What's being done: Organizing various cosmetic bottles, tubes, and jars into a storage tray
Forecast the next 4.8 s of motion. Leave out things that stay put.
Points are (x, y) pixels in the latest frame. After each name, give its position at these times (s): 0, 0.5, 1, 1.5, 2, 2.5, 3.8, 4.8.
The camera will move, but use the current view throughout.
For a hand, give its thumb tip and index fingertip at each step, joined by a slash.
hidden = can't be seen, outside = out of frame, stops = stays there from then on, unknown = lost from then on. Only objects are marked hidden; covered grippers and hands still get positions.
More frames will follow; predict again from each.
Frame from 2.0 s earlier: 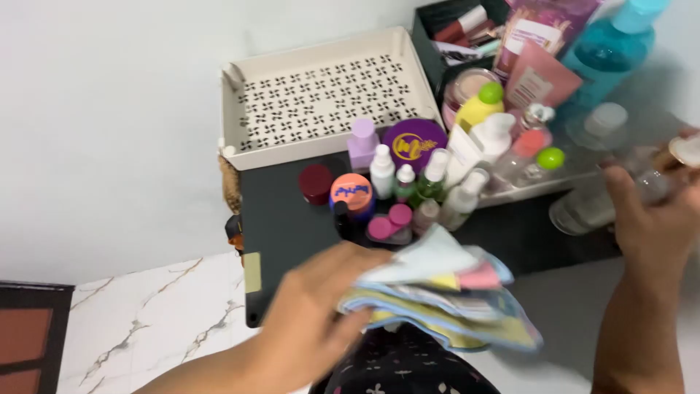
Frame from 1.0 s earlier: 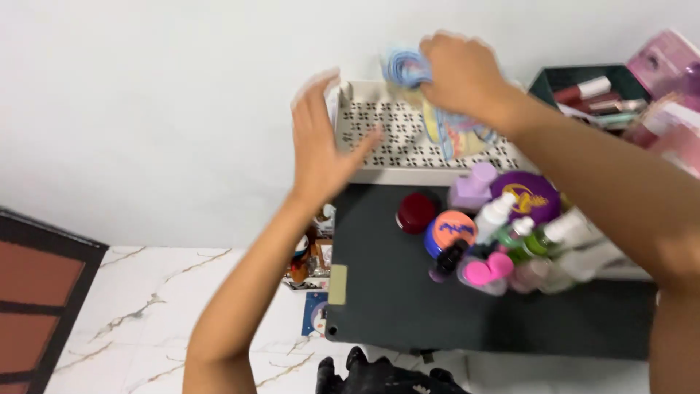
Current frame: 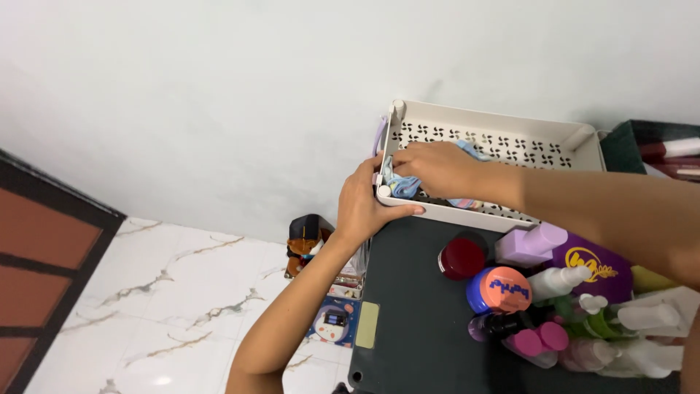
pastel multicolored cloth: (421, 184) (432, 129) (435, 140) (435, 169) (426, 146) (427, 131) (422, 144) (451, 195)
right hand: (428, 180)/(400, 177) (419, 135)/(408, 124) (440, 142)/(425, 128) (426, 165)/(399, 132) (419, 139)/(402, 126) (422, 118)/(413, 105) (423, 141)/(404, 138) (426, 201)/(410, 190)

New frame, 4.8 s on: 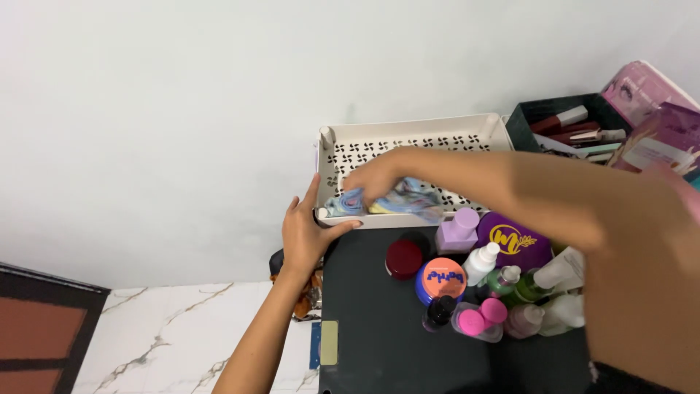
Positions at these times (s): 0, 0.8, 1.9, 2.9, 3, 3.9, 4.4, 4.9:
pastel multicolored cloth: (392, 200) (499, 193) (406, 106) (390, 111) (366, 115) (513, 104) (505, 190) (412, 198)
right hand: (370, 211)/(355, 204) (476, 198)/(478, 192) (398, 153)/(398, 143) (372, 154)/(369, 142) (352, 157)/(348, 145) (473, 154)/(473, 148) (497, 185)/(487, 188) (382, 203)/(366, 196)

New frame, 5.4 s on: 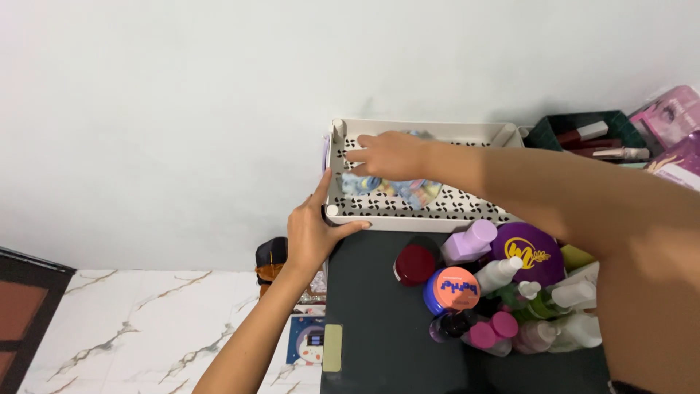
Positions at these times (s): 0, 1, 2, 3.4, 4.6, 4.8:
pastel multicolored cloth: (399, 186) (409, 184) (387, 203) (428, 126) (489, 209) (448, 201)
right hand: (374, 173)/(356, 177) (393, 147)/(393, 127) (365, 195)/(349, 183) (391, 161)/(398, 159) (464, 201)/(463, 209) (424, 201)/(415, 211)

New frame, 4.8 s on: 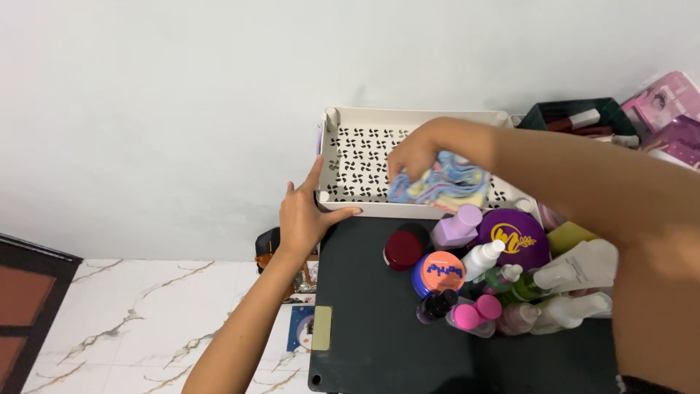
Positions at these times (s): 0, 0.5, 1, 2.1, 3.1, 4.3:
pastel multicolored cloth: (443, 184) (369, 186) (377, 171) (437, 152) (358, 167) (495, 193)
right hand: (419, 185)/(411, 195) (350, 175)/(336, 176) (363, 164)/(342, 177) (417, 145)/(408, 149) (344, 144)/(325, 137) (479, 192)/(456, 197)

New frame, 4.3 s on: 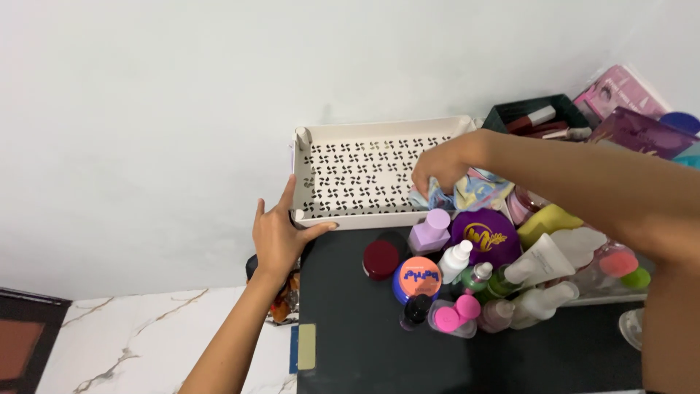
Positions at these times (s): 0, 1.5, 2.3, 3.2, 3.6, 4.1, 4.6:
pastel multicolored cloth: (465, 193) (436, 165) (423, 85) (557, 322) (555, 324) (555, 354) (555, 354)
left hand: (337, 229)/(289, 175) (334, 232)/(288, 179) (340, 226)/(290, 169) (379, 276)/(368, 229) (401, 304)/(396, 260) (399, 309)/(390, 257) outside
right hand: (450, 193)/(430, 200) (427, 154)/(415, 157) (492, 66)/(501, 71) (606, 380)/(593, 364) outside/(572, 364) outside unknown

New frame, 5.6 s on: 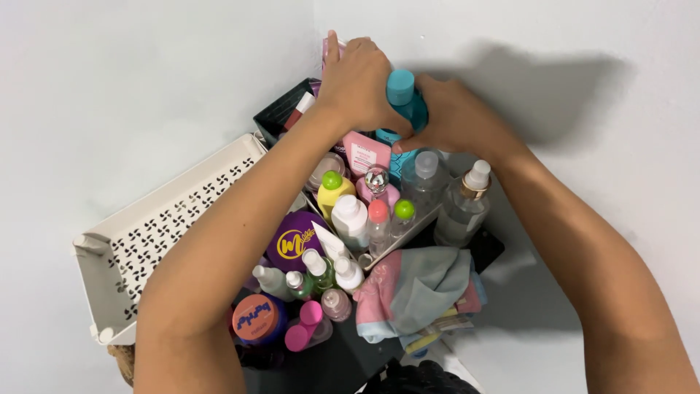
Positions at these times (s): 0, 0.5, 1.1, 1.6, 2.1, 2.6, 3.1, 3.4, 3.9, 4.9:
large teal bottle: (402, 126) (412, 83) (100, 179) (104, 249) (102, 244) (104, 246) (101, 240) (102, 243) (102, 241) (106, 231)
left hand: (402, 133)/(374, 89) (419, 92)/(390, 32) (66, 160)/(21, 135) (77, 247)/(54, 239) (77, 243)/(59, 233) (82, 246)/(42, 234) (77, 237)/(42, 228) (64, 236)/(40, 230) (128, 295)/(131, 300) (128, 284)/(133, 300)
right hand: (399, 156)/(407, 98) (410, 106)/(409, 14) (100, 191)/(54, 130) (99, 261)/(78, 212) (99, 256)/(77, 207) (98, 256)/(90, 199) (89, 251)/(83, 193) (92, 250)/(84, 194) (90, 253)/(76, 193) (102, 251)/(76, 184)

